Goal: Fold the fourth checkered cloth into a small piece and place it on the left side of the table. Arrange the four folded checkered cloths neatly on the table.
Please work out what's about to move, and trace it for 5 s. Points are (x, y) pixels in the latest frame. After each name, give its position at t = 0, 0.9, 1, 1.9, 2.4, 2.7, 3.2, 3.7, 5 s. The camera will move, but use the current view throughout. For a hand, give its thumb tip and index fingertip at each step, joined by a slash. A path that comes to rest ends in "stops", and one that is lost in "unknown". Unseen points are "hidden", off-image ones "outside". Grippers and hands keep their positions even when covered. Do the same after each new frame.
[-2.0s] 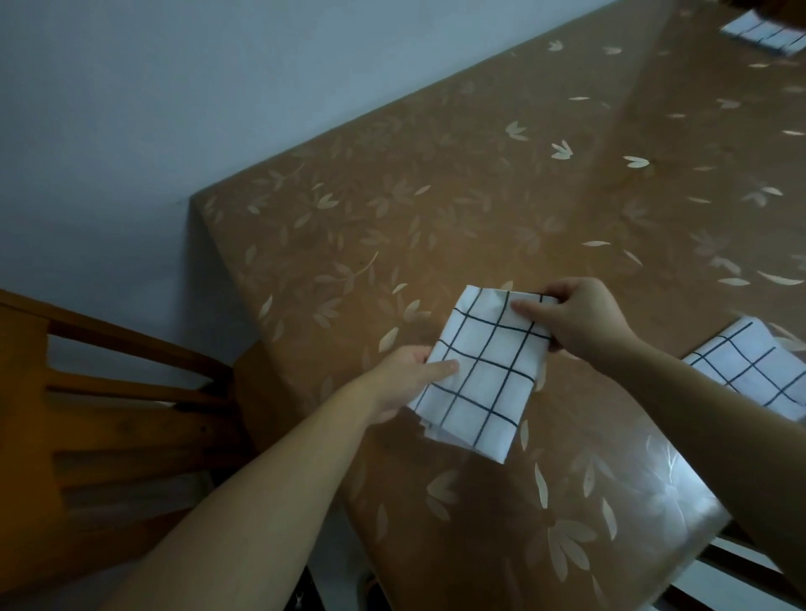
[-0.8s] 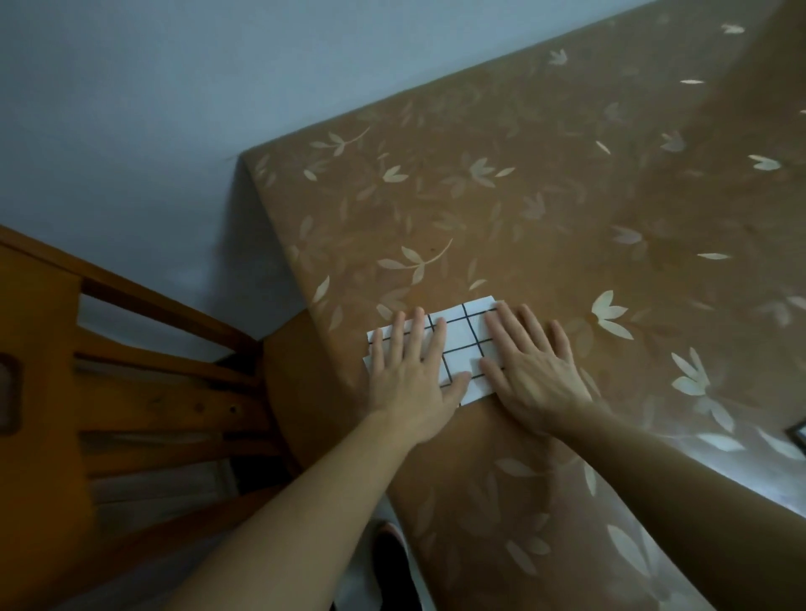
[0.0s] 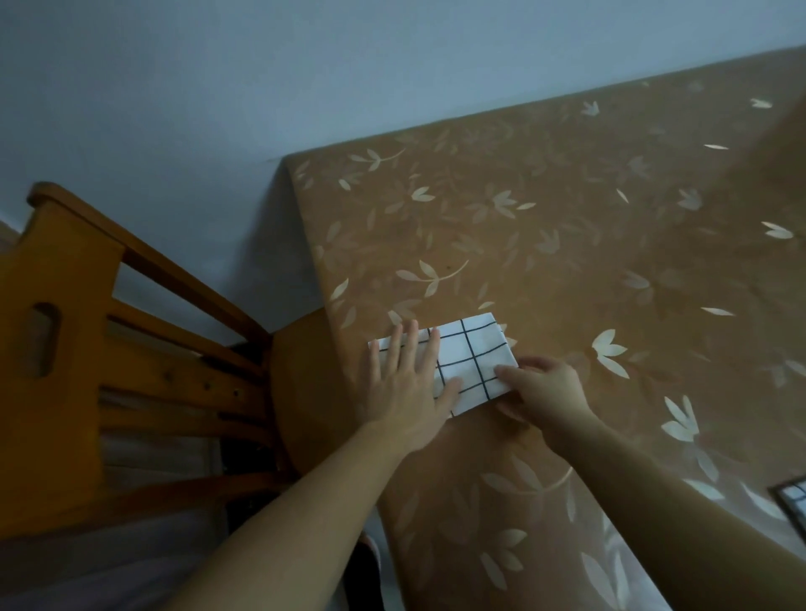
white checkered cloth: (451, 367) (390, 288) (390, 288) (397, 290) (383, 288) stops
left hand: (458, 373)/(433, 322) (324, 283)/(309, 263) (331, 279)/(320, 250) (354, 322)/(357, 320) (384, 310)/(377, 265) (385, 318)/(374, 267) (387, 311)/(374, 259) (497, 322)/(476, 285) unknown
right hand: (496, 367)/(510, 361) (441, 298)/(472, 275) (437, 299)/(464, 267) (457, 314)/(451, 298) (403, 292)/(411, 258) (394, 294)/(416, 262) (400, 282)/(427, 248) (586, 337)/(604, 299) unknown

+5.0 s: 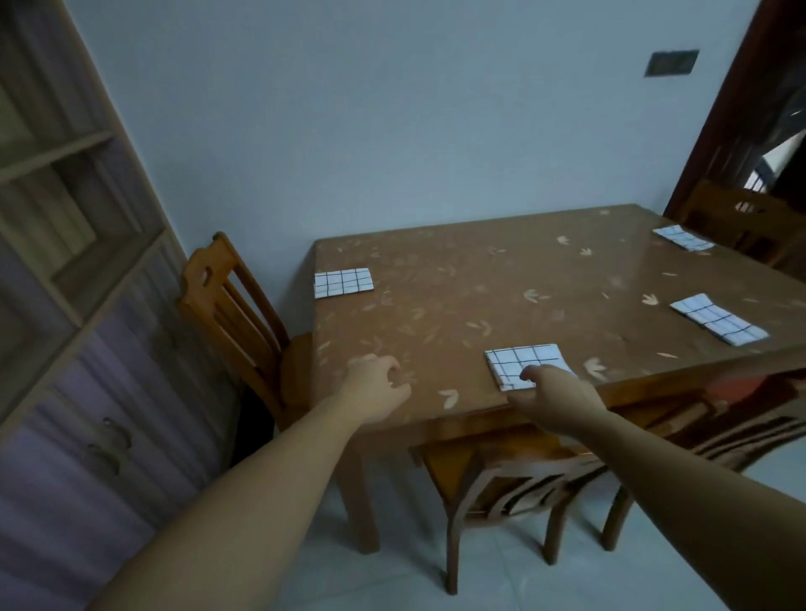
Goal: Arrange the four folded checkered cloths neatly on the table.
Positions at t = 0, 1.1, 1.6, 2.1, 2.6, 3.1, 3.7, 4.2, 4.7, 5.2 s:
white checkered cloth: (526, 365) (532, 364) (529, 367) (505, 373) (511, 371) stops
left hand: (412, 380)/(400, 366) (501, 363)/(485, 364) (503, 373)/(496, 373) (477, 383)/(472, 382) (486, 378)/(477, 379) (509, 334)/(484, 325) (622, 312)/(590, 303) outside/(794, 301) outside (787, 298)/(756, 297)
right hand: (507, 389)/(520, 372) (567, 356)/(570, 360) (563, 358)/(564, 360) (541, 364)/(537, 363) (547, 363)/(543, 363) (552, 325)/(548, 315) (761, 304)/(757, 299) outside outside outside/(798, 274)

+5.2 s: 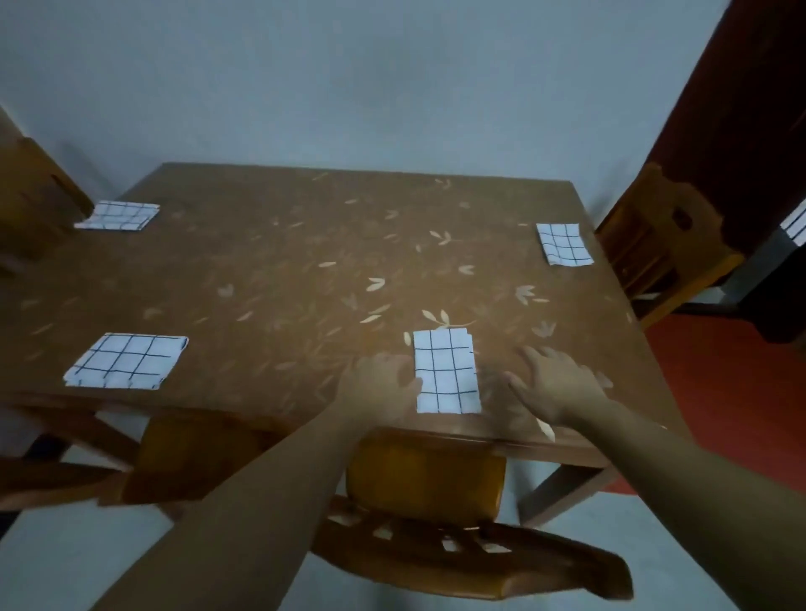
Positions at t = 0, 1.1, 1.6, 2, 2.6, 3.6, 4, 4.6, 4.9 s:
left hand: (420, 375)/(411, 359) (420, 381)/(413, 355) (426, 392)/(417, 359) (417, 393)/(409, 358) (432, 395)/(415, 358) (453, 325)/(445, 309) (573, 376)/(547, 342) (773, 363)/(724, 324) (692, 298)/(653, 275)
right hand: (502, 367)/(518, 342) (464, 338)/(463, 320) (466, 341)/(458, 339) (464, 344)/(452, 347) (465, 332)/(453, 334) (533, 332)/(535, 321) (696, 369)/(687, 339) outside (784, 269)/(761, 260)

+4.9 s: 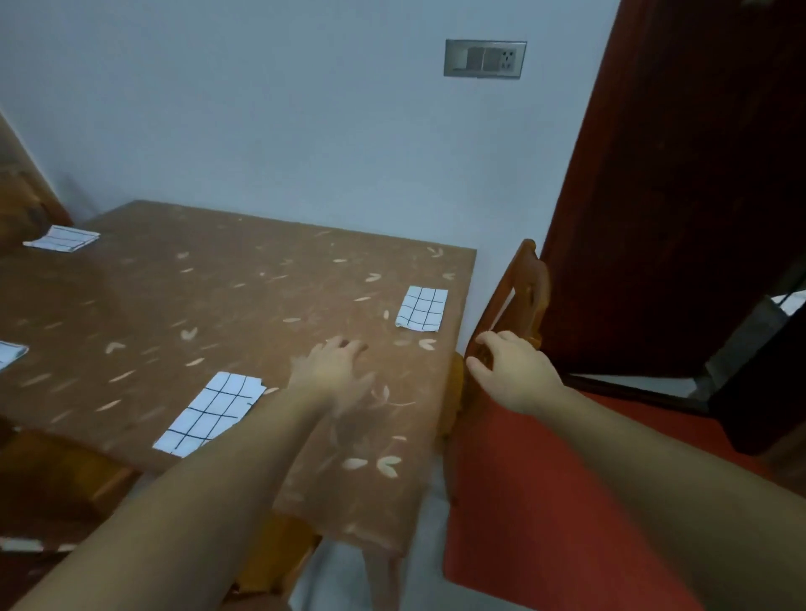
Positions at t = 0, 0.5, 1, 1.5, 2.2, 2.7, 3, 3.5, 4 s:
left hand: (377, 370)/(367, 343) (447, 301)/(430, 286) (469, 286)/(444, 276) (427, 299)/(405, 299) (438, 310)/(398, 312) (443, 319)/(398, 314) (446, 313)/(402, 309) stops
right hand: (469, 353)/(475, 342) (511, 281)/(507, 274) (502, 257)/(492, 253) (454, 258)/(442, 253) (422, 289)/(403, 286) (415, 291)/(408, 295) (415, 285)/(415, 289) (441, 291)/(414, 293) (441, 293)/(414, 293)

